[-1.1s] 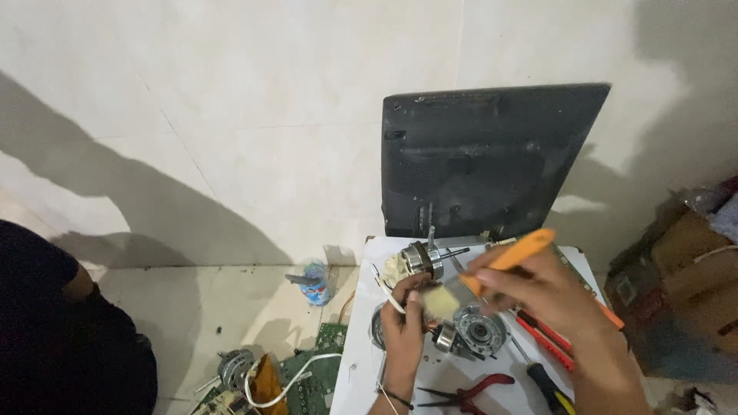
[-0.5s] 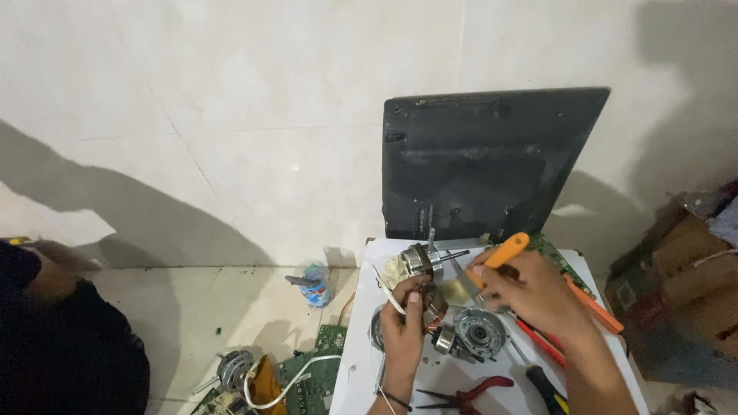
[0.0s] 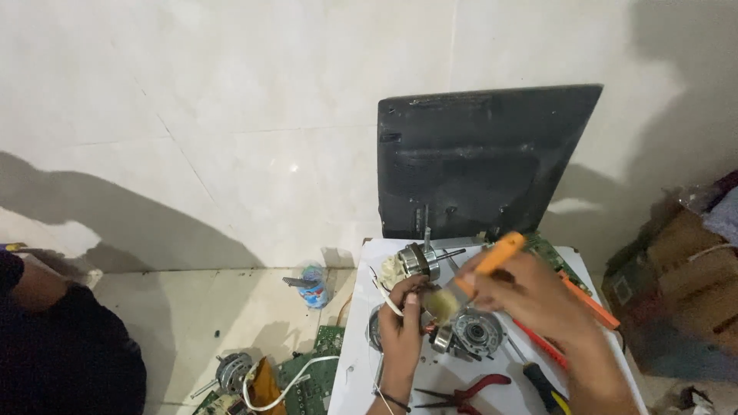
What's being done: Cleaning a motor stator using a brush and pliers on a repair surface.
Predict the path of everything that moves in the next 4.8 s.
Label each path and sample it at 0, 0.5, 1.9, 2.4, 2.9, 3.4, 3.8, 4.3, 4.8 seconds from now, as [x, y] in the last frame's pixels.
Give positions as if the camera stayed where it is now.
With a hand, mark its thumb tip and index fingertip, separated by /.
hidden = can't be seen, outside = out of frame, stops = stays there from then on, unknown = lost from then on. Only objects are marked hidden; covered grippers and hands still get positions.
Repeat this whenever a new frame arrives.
orange-handled paintbrush: [475, 274] [478, 278] [479, 284] [477, 266] [479, 268] [478, 270] [486, 264] [477, 275] [487, 283]
right hand: [472, 284]/[464, 278] [478, 285]/[462, 277] [483, 287]/[469, 278] [481, 272]/[466, 262] [475, 272]/[468, 269] [479, 282]/[466, 269] [478, 271]/[475, 271] [475, 284]/[463, 275] [495, 285]/[480, 275]

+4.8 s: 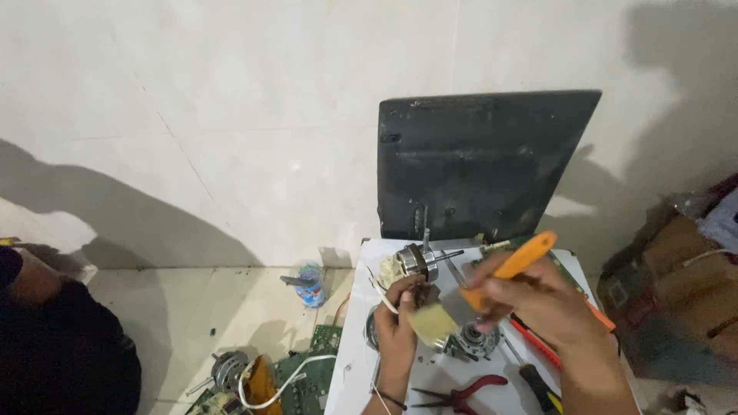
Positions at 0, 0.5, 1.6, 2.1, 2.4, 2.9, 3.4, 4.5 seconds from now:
orange-handled paintbrush: [484, 285] [474, 271] [482, 261] [481, 255] [484, 257] [486, 260] [480, 269] [452, 274]
right hand: [492, 287]/[477, 276] [472, 276]/[463, 270] [473, 269]/[466, 266] [471, 266]/[468, 262] [475, 268]/[467, 262] [474, 269]/[469, 267] [478, 275]/[465, 266] [447, 281]/[445, 283]

